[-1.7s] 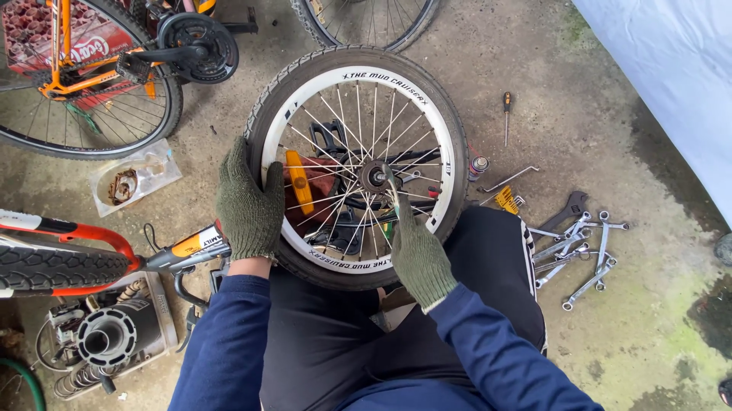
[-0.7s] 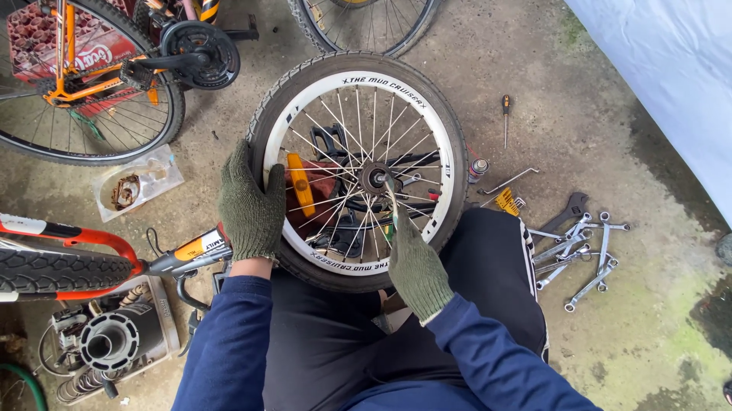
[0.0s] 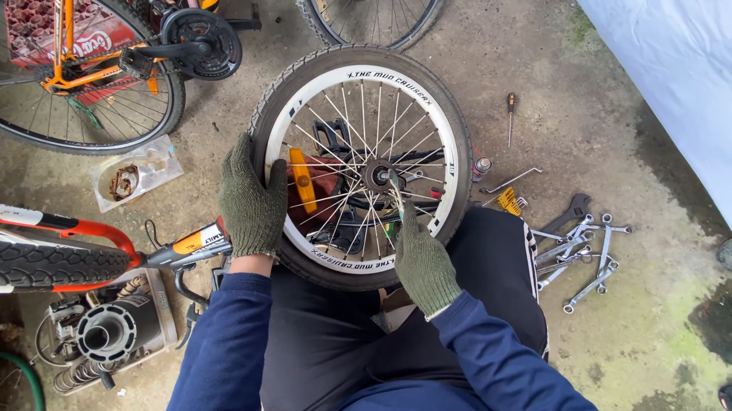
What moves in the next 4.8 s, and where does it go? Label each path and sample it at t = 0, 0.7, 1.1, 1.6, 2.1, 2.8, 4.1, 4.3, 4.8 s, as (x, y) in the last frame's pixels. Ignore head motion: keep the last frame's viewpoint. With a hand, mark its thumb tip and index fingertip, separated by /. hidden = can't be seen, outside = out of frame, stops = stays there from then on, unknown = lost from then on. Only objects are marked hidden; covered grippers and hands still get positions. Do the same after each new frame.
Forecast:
green and white toothbrush: (398, 195) (399, 190) (399, 190) (392, 179) (391, 172) (398, 171) (404, 205) (427, 201) (397, 210)
right hand: (401, 240)/(414, 199) (393, 229)/(400, 215) (382, 233)/(400, 218) (387, 224)/(396, 196) (394, 217)/(402, 176) (403, 216)/(410, 177) (417, 240)/(414, 210) (433, 232)/(432, 206) (396, 252)/(399, 226)

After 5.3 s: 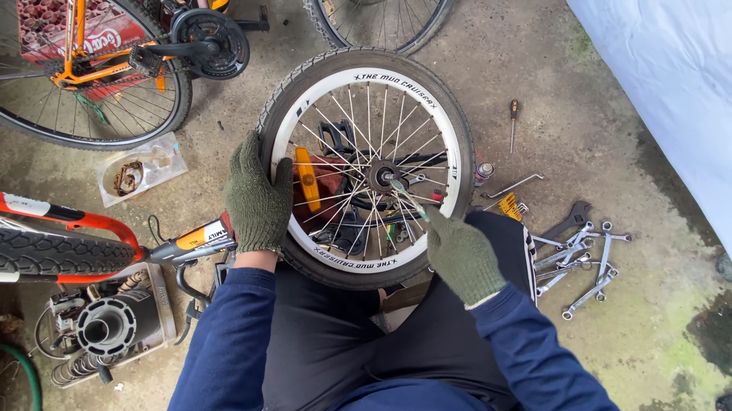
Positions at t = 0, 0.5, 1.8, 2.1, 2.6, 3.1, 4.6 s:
green and white toothbrush: (411, 200) (401, 203) (392, 171) (402, 202) (399, 206) (313, 215) (308, 228)
left hand: (287, 156)/(253, 134) (287, 157)/(252, 134) (286, 153)/(250, 130) (287, 156)/(251, 131) (285, 156)/(251, 133) (267, 155)/(255, 127) (265, 149)/(260, 124)
right hand: (432, 230)/(428, 209) (408, 239)/(407, 222) (394, 212)/(401, 189) (402, 240)/(412, 215) (398, 248)/(403, 232) (327, 248)/(321, 221) (334, 263)/(327, 229)

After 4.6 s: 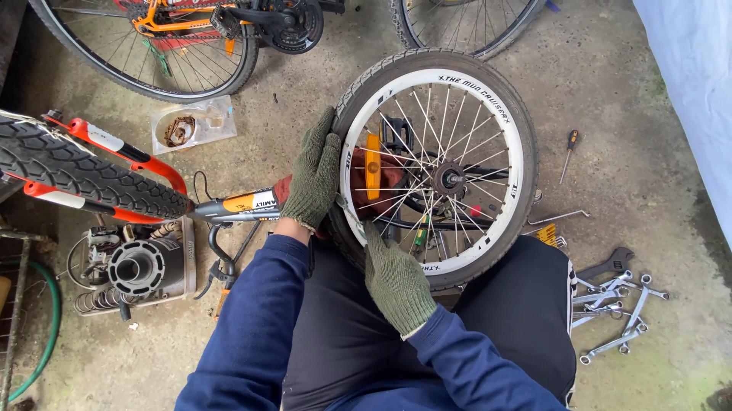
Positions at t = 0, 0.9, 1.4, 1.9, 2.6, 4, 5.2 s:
green and white toothbrush: (353, 218) (359, 155) (353, 182) (352, 145) (350, 147) (401, 90) (515, 180)
left hand: (334, 132)/(333, 107) (335, 134)/(334, 109) (336, 136)/(333, 110) (333, 138)/(329, 112) (333, 138)/(330, 112) (342, 148)/(327, 118) (340, 149)/(322, 118)
right hand: (373, 257)/(371, 223) (363, 194)/(375, 168) (366, 224)/(371, 187) (363, 200)/(367, 151) (352, 204)/(361, 153) (393, 140)/(419, 98) (518, 204)/(524, 209)

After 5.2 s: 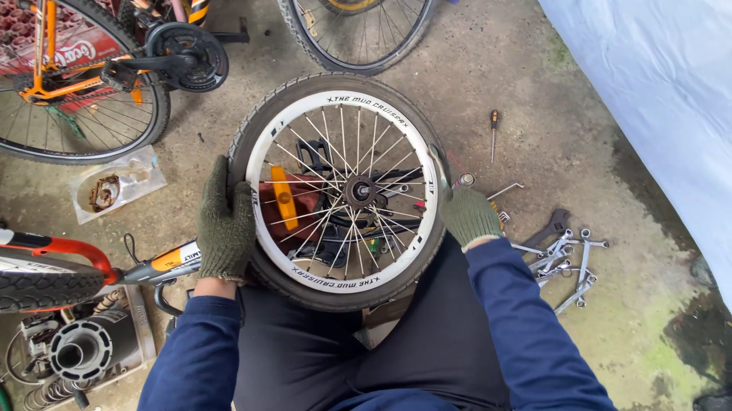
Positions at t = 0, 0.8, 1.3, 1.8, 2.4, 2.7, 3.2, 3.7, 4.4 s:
green and white toothbrush: (441, 171) (448, 191) (448, 200) (448, 192) (446, 200) (451, 206) (457, 190) (450, 182) (439, 239)
right hand: (449, 194)/(457, 197) (448, 222)/(457, 210) (447, 243)/(460, 224) (448, 230)/(454, 214) (449, 235)/(458, 228) (451, 232)/(462, 222) (457, 219)/(470, 202) (452, 222)/(461, 184) (442, 282)/(447, 253)

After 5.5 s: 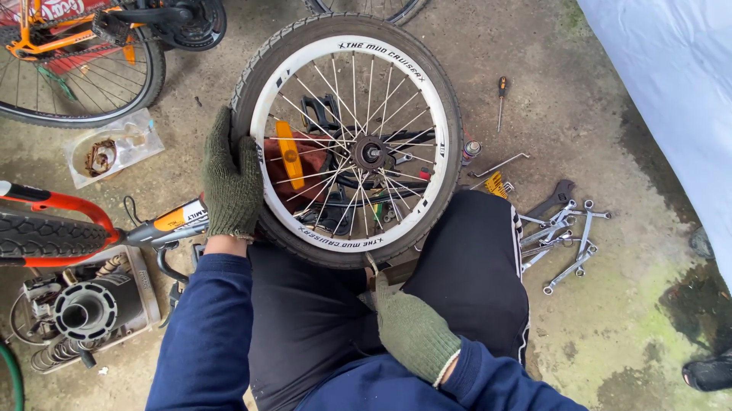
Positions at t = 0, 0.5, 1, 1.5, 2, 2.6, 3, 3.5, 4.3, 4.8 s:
green and white toothbrush: (373, 265) (319, 255) (330, 254) (335, 256) (327, 249) (321, 245) (302, 230) (312, 237) (292, 210) (293, 209)
left hand: (246, 138)/(225, 108) (253, 144)/(231, 112) (253, 144)/(232, 114) (253, 145)/(230, 114) (252, 144)/(231, 115) stops
right hand: (381, 308)/(369, 270) (358, 280)/(330, 260) (371, 275)/(347, 248) (368, 265)/(362, 249) (357, 257)/(356, 247) (350, 258)/(352, 251) (327, 242)/(332, 235) (339, 250)/(340, 240) (317, 229)/(329, 226) (319, 224)/(333, 224)

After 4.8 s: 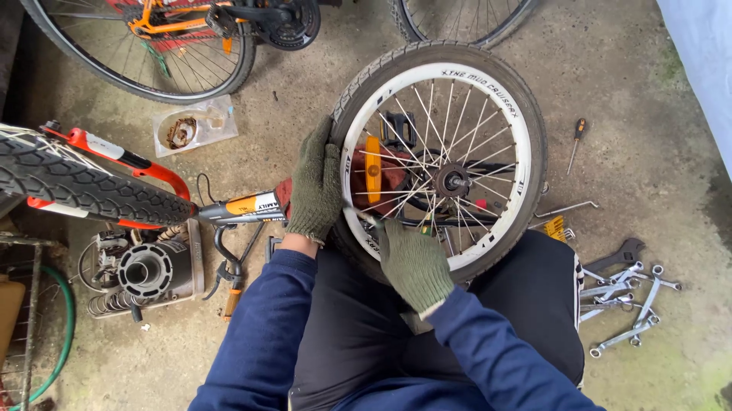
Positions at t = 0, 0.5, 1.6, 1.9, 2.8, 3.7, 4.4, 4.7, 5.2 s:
green and white toothbrush: (359, 213) (360, 187) (360, 190) (371, 146) (370, 143) (365, 159) (393, 206) (385, 176) (379, 181)
right hand: (382, 233)/(395, 235) (378, 206)/(395, 216) (379, 211)/(392, 212) (383, 176)/(401, 182) (392, 171)/(415, 180) (375, 189)/(392, 200) (407, 237)/(419, 228) (393, 209)/(408, 219) (386, 210)/(397, 221)

